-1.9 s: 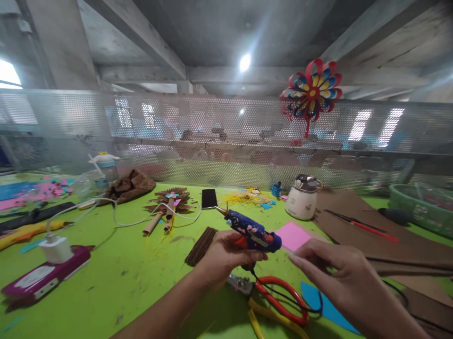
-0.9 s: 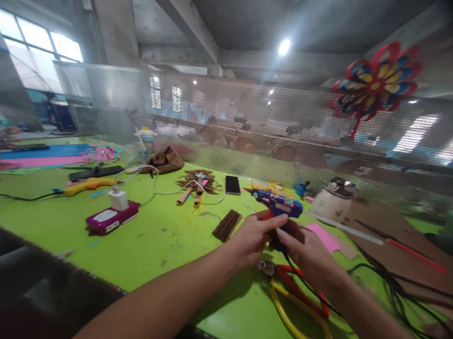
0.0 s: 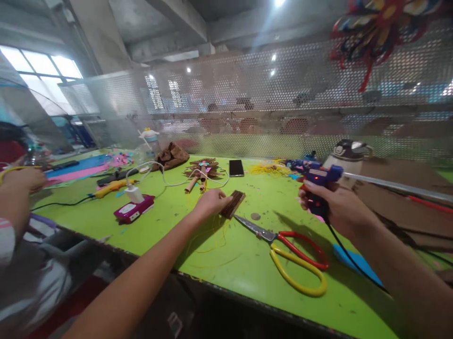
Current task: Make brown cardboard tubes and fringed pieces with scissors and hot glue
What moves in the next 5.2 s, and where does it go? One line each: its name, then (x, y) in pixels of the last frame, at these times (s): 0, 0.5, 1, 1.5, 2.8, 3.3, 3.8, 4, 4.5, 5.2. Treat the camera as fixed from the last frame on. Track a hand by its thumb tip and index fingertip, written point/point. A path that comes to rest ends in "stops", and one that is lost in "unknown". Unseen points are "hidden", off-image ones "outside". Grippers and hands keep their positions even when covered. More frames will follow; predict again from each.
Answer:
blue hot glue gun: (316, 175) (301, 185) (288, 201) (288, 206) (291, 210) stops
brown fringed cardboard bundle: (232, 203) (235, 199) (236, 184) (246, 180) (261, 194) (269, 199) (276, 203) (266, 217) (267, 201) (273, 205)
thin yellow thread: (212, 245) (212, 245) (218, 223) (230, 224) (232, 230) (224, 237) (208, 210) (230, 209) (287, 206) (292, 213)
left hand: (234, 197)/(227, 202) (236, 204)/(229, 204) (236, 188)/(231, 190) (248, 181)/(250, 184) (257, 201)/(262, 194) (260, 215)/(263, 186) (233, 177)/(237, 175) (279, 217)/(273, 210) (276, 209)/(270, 212) (281, 211)/(270, 219)
right hand: (305, 182)/(303, 183) (295, 195)/(295, 196) (295, 207)/(293, 206) (301, 210)/(293, 199) (309, 185)/(309, 173) (287, 204)/(281, 201) (293, 206)/(283, 200) (283, 219)/(275, 217) (295, 195)/(292, 199) (314, 184)/(309, 198)

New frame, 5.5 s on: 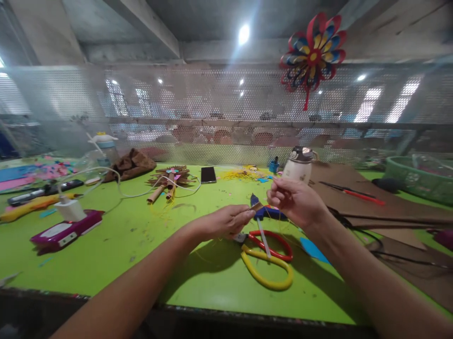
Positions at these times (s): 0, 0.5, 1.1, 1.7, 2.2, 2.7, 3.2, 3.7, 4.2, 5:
brown fringed cardboard bundle: (250, 211) (254, 214) (255, 216) (257, 217) (251, 217) (226, 202) (216, 194) (209, 198) (196, 197) (233, 201)
thin yellow thread: (266, 206) (270, 209) (271, 207) (273, 208) (267, 208) (252, 186) (218, 222) (212, 222) (201, 248) (224, 246)
left hand: (258, 215)/(245, 228) (263, 219)/(255, 232) (263, 220)/(254, 233) (263, 220)/(253, 233) (261, 215)/(249, 231) (231, 189)/(231, 194) (218, 181)/(218, 183) (209, 183)/(211, 188) (205, 183)/(211, 185) (239, 204)/(243, 188)
right hand: (274, 179)/(277, 188) (276, 182)/(283, 187) (276, 186)/(288, 187) (278, 186)/(288, 185) (274, 186)/(281, 190) (276, 184)/(277, 186) (226, 222)/(229, 229) (226, 235)/(221, 248) (208, 276)/(218, 295) (248, 189)/(239, 205)

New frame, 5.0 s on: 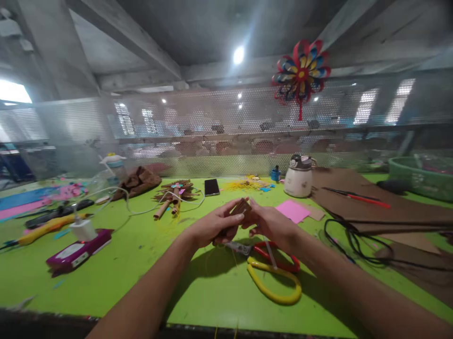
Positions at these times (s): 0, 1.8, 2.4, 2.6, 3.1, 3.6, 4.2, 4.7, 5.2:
brown fringed cardboard bundle: (236, 213) (240, 218) (241, 213) (242, 215) (242, 219) (255, 221) (250, 220) (238, 218) (238, 214)
thin yellow thread: (230, 259) (267, 207) (251, 207) (258, 200) (259, 205) (274, 205) (279, 200) (271, 199) (273, 197)
left hand: (242, 216)/(245, 200) (246, 220)/(251, 222) (246, 216)/(249, 214) (247, 220)/(250, 219) (246, 225)/(251, 220) (260, 227)/(265, 225) (253, 225)/(256, 223) (242, 222)/(245, 219) (241, 217)/(245, 222)
right hand: (249, 201)/(242, 217) (296, 170)/(301, 189) (261, 193)/(253, 197) (277, 180)/(272, 182) (281, 175)/(278, 180) (286, 174)/(287, 182) (310, 171)/(308, 175) (306, 166)/(301, 172) (310, 167)/(313, 173)

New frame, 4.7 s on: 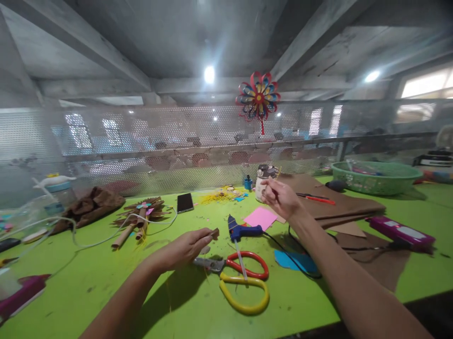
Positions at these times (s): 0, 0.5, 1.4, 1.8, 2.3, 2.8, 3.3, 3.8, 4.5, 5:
brown fringed cardboard bundle: (211, 234) (209, 230) (210, 235) (215, 239) (217, 241) (189, 218) (200, 194) (145, 216) (107, 241) (139, 230)
thin yellow thread: (241, 211) (242, 208) (244, 214) (250, 212) (253, 218) (199, 266) (203, 253) (185, 253) outside (142, 315)
left hand: (214, 238)/(218, 234) (212, 234)/(218, 238) (214, 237)/(219, 243) (220, 242)/(222, 251) (221, 244)/(225, 253) (190, 199)/(195, 202) (197, 174)/(195, 176) (133, 199)/(143, 198) (96, 221)/(94, 224) (137, 203)/(142, 202)
right hand: (268, 177)/(264, 183) (272, 178)/(273, 183) (281, 174)/(285, 188) unknown

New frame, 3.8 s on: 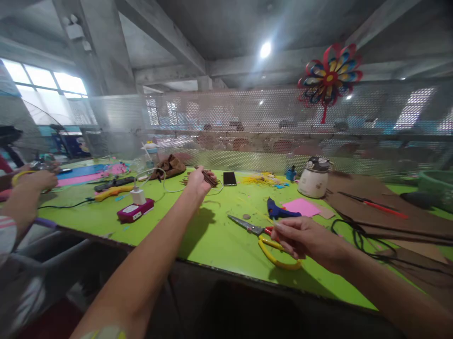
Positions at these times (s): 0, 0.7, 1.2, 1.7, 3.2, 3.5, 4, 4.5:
brown fringed cardboard bundle: (207, 177) (189, 186) (211, 182) (247, 197) (261, 212) (259, 210) (252, 206) (224, 182)
thin yellow thread: (237, 207) (207, 250) (212, 231) (223, 246) (275, 206) (279, 203) (281, 199) (217, 227)
left hand: (202, 162)/(206, 164) (183, 172)/(183, 173) (211, 165)/(214, 164) (261, 203)/(262, 197) (263, 216)/(260, 219) (262, 214)/(261, 219) (260, 209)/(258, 218) (218, 163)/(223, 170)
right hand: (274, 226)/(275, 243) (291, 283)/(279, 284) (246, 206)/(246, 216) (266, 179)/(247, 196) (287, 179)/(292, 188) (300, 174)/(303, 183) (317, 179)/(318, 185) (250, 190)/(249, 195)

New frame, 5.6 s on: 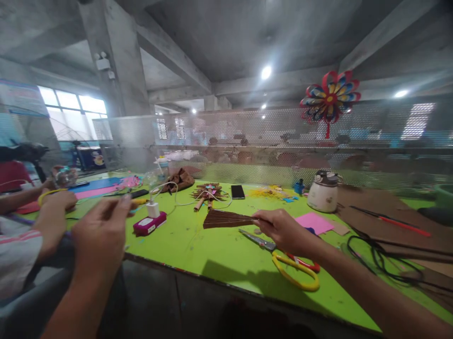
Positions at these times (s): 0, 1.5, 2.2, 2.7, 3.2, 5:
brown fringed cardboard bundle: (228, 219) (213, 179) (237, 193) (256, 205) (259, 213) (263, 222)
red and yellow handled scissors: (274, 248) (274, 248) (287, 270) (394, 206) (370, 216) (378, 214)
left hand: (145, 201)/(148, 204) (217, 182)/(215, 188) (241, 193)/(240, 198) (259, 208)/(258, 215) (263, 214)/(262, 221) (267, 226)/(268, 228)
right hand: (255, 222)/(253, 229) (309, 256)/(310, 263) (337, 317)/(323, 309) (419, 228)/(413, 231) (381, 219)/(384, 216) outside

